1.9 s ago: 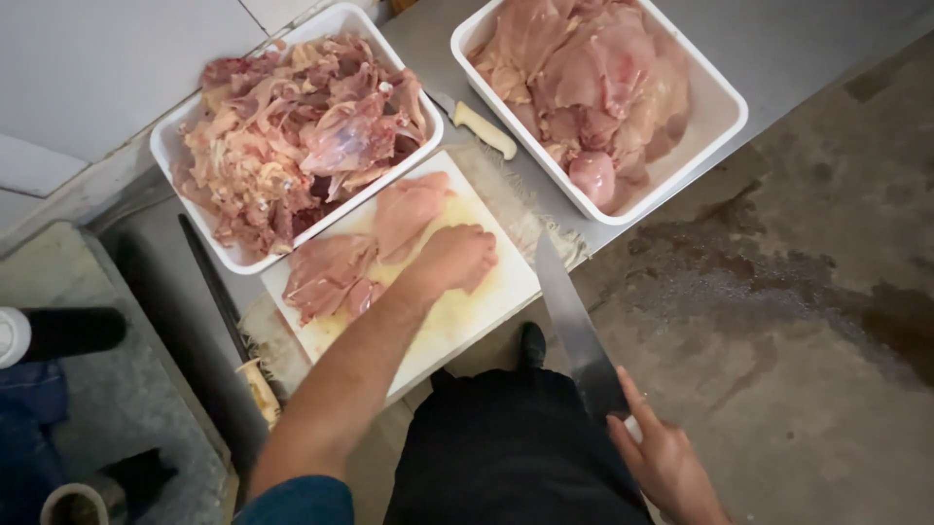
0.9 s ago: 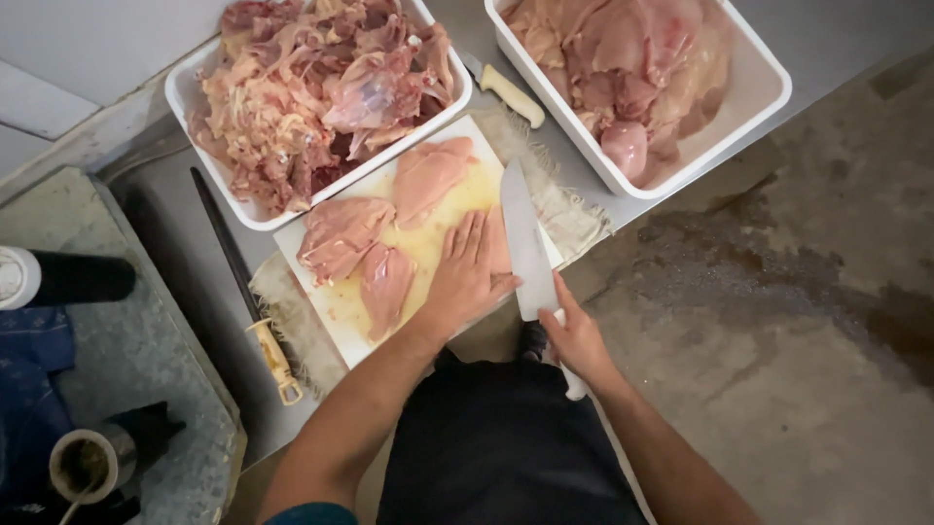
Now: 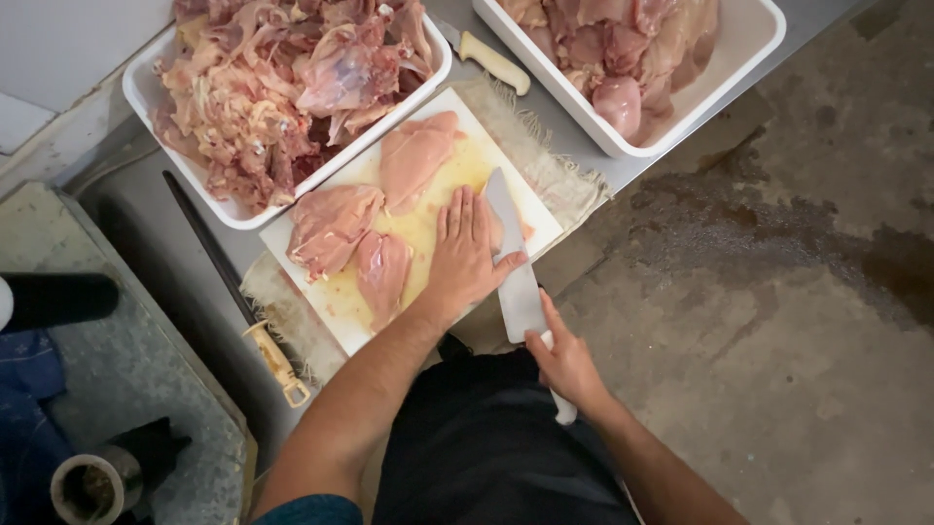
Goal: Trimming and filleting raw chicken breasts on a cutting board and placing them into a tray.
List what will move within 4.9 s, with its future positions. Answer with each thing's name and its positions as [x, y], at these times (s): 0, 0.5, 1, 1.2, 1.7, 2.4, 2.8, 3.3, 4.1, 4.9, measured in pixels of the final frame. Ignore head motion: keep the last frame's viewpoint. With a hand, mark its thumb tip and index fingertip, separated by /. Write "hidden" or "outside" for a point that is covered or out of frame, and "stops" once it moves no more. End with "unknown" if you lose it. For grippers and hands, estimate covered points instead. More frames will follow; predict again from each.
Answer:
large white-handled knife: [522, 296] [531, 328] [572, 366] [548, 326] [537, 325] [611, 361] [634, 339] [677, 288] [704, 269] [601, 254]
thin chicken breast piece: [489, 233] [496, 226] [496, 222] [484, 222] [485, 218] [497, 218] [433, 152] [429, 160] outside outside
flat pale chicken fillet: [416, 157] [416, 157] [416, 157] [416, 157] [416, 157] [416, 157] [416, 157] [449, 133] outside outside
left hand: [528, 260]/[479, 199] [518, 250]/[476, 200] [475, 232]/[478, 206] [470, 229]/[463, 232] [467, 233]/[457, 231] [499, 242]/[507, 227] [424, 148]/[425, 127] [459, 160]/[457, 132] outside [315, 266]/[316, 265]
right hand: [531, 338]/[541, 291] [541, 371]/[544, 315] [602, 410]/[597, 356] [570, 370]/[572, 317] [555, 369]/[554, 316] [640, 413]/[641, 356] [661, 391]/[663, 335] [706, 334]/[706, 284] [737, 322]/[745, 272] [645, 296]/[632, 239]

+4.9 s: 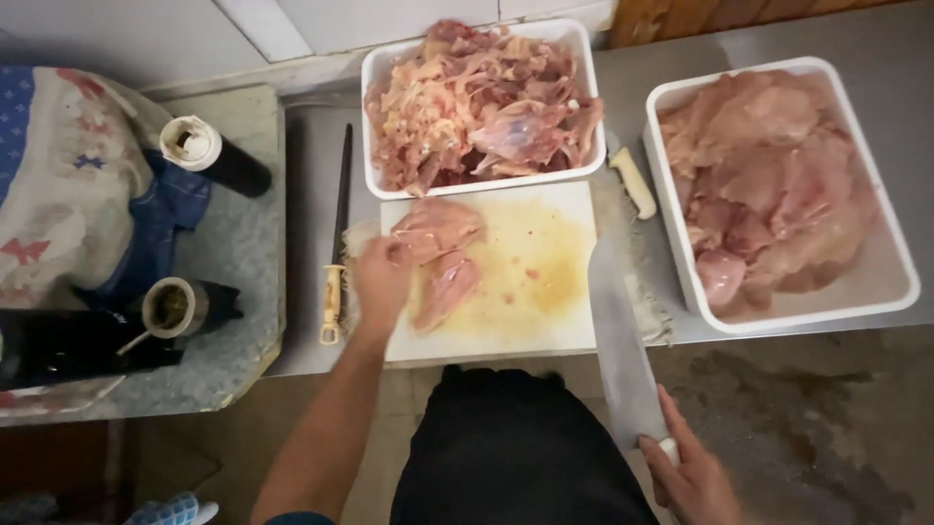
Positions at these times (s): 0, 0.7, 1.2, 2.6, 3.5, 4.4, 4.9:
large white-handled knife: [629, 382] [615, 416] [614, 404] [544, 301] [593, 455] [668, 462] [677, 440]
small tapered chicken piece: [447, 289] [520, 249] [536, 248] [532, 245] [543, 267] [846, 87] [528, 240]
left hand: [404, 250]/[405, 249] [529, 241]/[529, 245] [537, 265]/[539, 248] [533, 269]/[535, 250] [535, 306]/[536, 265] [841, 90]/[859, 66] [566, 188]/[575, 181]
right hand: [646, 440]/[663, 387] [620, 479]/[649, 431] [620, 469]/[647, 417] [554, 347]/[565, 299] outside/[626, 471] outside/[709, 488] [678, 511]/[712, 463]

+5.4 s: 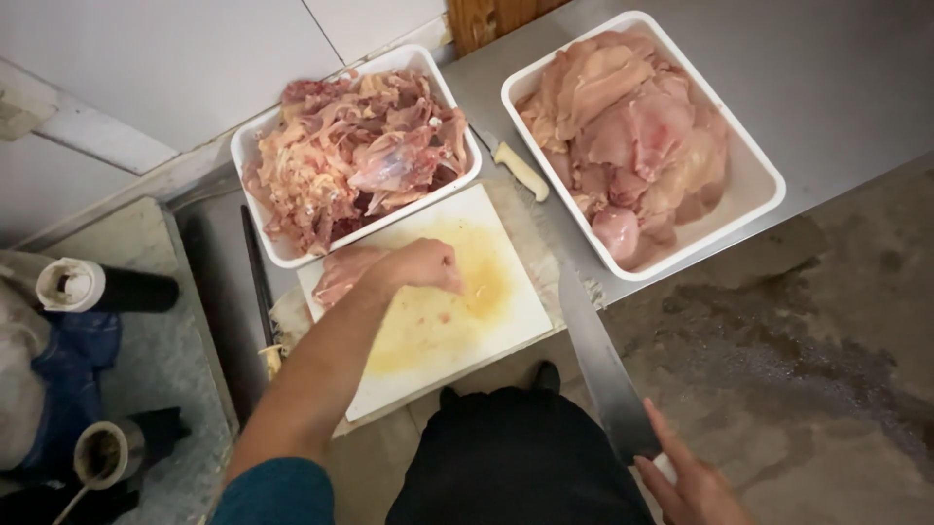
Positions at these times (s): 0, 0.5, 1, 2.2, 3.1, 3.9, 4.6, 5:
large white-handled knife: [614, 394] [565, 385] [497, 308] [503, 339] [513, 376] [557, 402] [503, 344] [575, 355]
small tapered chicken piece: [447, 274] [467, 294] [464, 292] [461, 298] [466, 281] [466, 292] [452, 297] [467, 294]
left hand: [461, 291]/[447, 274] [461, 278]/[477, 285] [455, 265]/[458, 255] [508, 316]/[460, 266] [498, 309]/[459, 266] [462, 286]/[473, 275] [443, 300]/[439, 283] [466, 289]/[463, 301]
right hand: [642, 461]/[650, 398] [580, 435]/[594, 383] [505, 347]/[517, 307] [509, 378]/[518, 332] [534, 413]/[536, 366] [584, 450]/[583, 397] [524, 388]/[523, 339] [595, 415]/[609, 362]

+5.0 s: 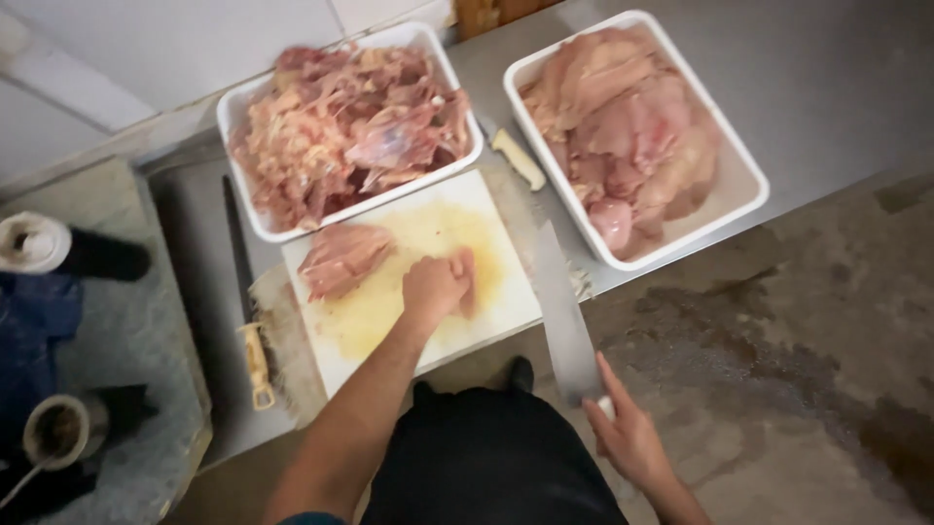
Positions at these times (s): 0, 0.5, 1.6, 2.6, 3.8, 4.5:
large white-handled knife: [571, 343] [639, 392] [600, 337] [535, 369] [484, 418] [438, 337]
small tapered chicken piece: [463, 280] [556, 211] hidden hidden hidden hidden
thick chicken breast piece: [343, 258] [343, 258] [341, 253] [400, 288] [388, 280] [386, 279]
left hand: [462, 275]/[457, 287] [573, 180]/[549, 228] [328, 260]/[327, 262] [387, 318]/[362, 277] [413, 320]/[420, 297] [416, 318]/[418, 296]
right hand: [589, 402]/[603, 352] [654, 453]/[674, 409] [621, 391]/[633, 342] [554, 434]/[571, 376] [504, 486]/[505, 436] [457, 394]/[450, 351]

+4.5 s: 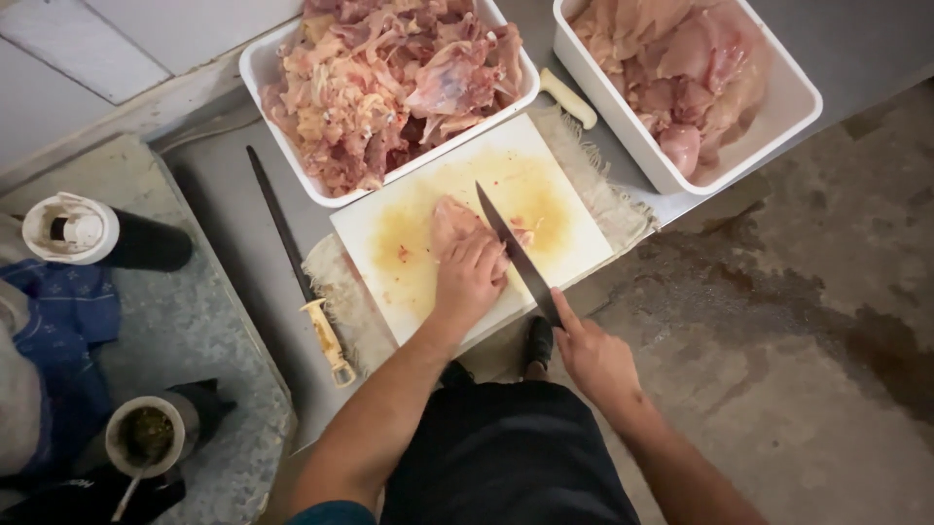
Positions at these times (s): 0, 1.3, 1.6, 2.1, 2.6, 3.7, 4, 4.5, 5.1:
large white-handled knife: [534, 283] [550, 292] [538, 286] [504, 245] [545, 297] [507, 266] [502, 261] [561, 272] [629, 291]
thick chicken breast piece: [461, 233] [465, 224] [458, 224] [449, 224] [448, 222] [435, 215] [438, 220] [455, 206] [527, 222]
small fatty chicken trimming: [521, 235] [521, 235] [521, 235] [521, 235] [521, 235] [521, 235] [521, 235] [521, 235] [494, 166]
left hand: [500, 269]/[505, 244] [497, 270]/[491, 252] [500, 271]/[491, 251] [498, 268]/[494, 246] [502, 272]/[491, 250] [498, 269]/[491, 250] [490, 262]/[489, 247] [471, 268]/[474, 209] [498, 176]/[504, 174]
right hand: [560, 337]/[554, 294] [588, 345]/[579, 303] [576, 340]/[564, 296] [534, 294]/[521, 247] [584, 359]/[575, 310] [550, 323]/[522, 277] [540, 318]/[520, 272] [592, 340]/[594, 292] [666, 343]/[658, 292]

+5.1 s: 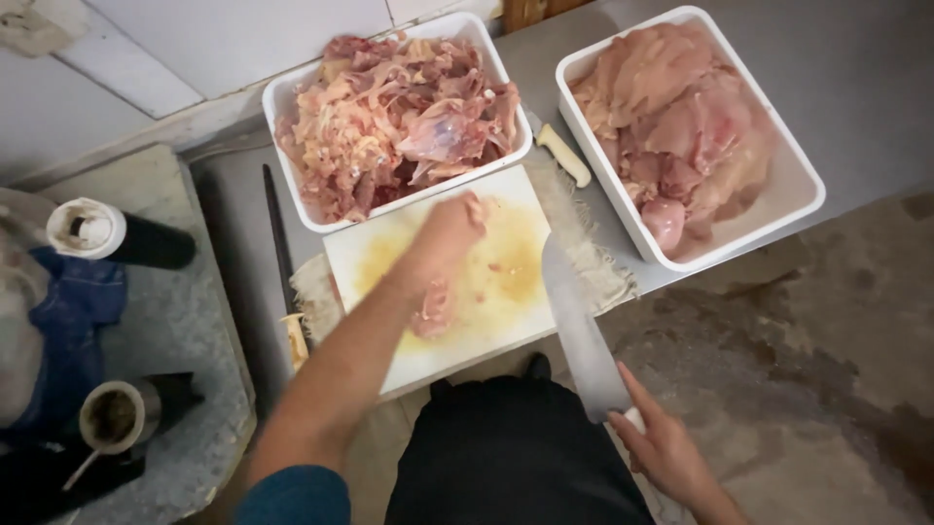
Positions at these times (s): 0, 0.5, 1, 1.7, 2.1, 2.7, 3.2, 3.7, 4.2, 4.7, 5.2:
large white-handled knife: [588, 354] [504, 369] [573, 356] [621, 342] [639, 329] [635, 343] [553, 317] [494, 305] [497, 358] [492, 293] [507, 312]
thick chicken breast piece: [432, 303] [432, 303] [432, 303] [467, 283] [490, 256] [512, 261] [481, 259] [430, 269] [432, 260] [404, 260] [438, 266]
small fatty chicken trimming: [474, 213] [421, 138] hidden hidden hidden hidden hidden hidden hidden hidden hidden
left hand: [474, 224]/[482, 222] [422, 166]/[417, 128] [402, 166]/[399, 147] [457, 289]/[452, 280] [470, 275]/[445, 267] [498, 292]/[454, 224] [486, 277]/[468, 251] [462, 283]/[448, 235] [454, 272]/[448, 251] [448, 268]/[450, 263] [488, 261]/[453, 236]
right hand: [613, 415]/[619, 361] [534, 391]/[518, 341] [601, 408]/[599, 350] [650, 391]/[646, 334] [671, 376]/[662, 324] [672, 387]/[656, 334] [581, 352]/[570, 304] [508, 348]/[509, 296] [514, 406]/[518, 350] [500, 327]/[513, 326] [504, 352]/[528, 342]

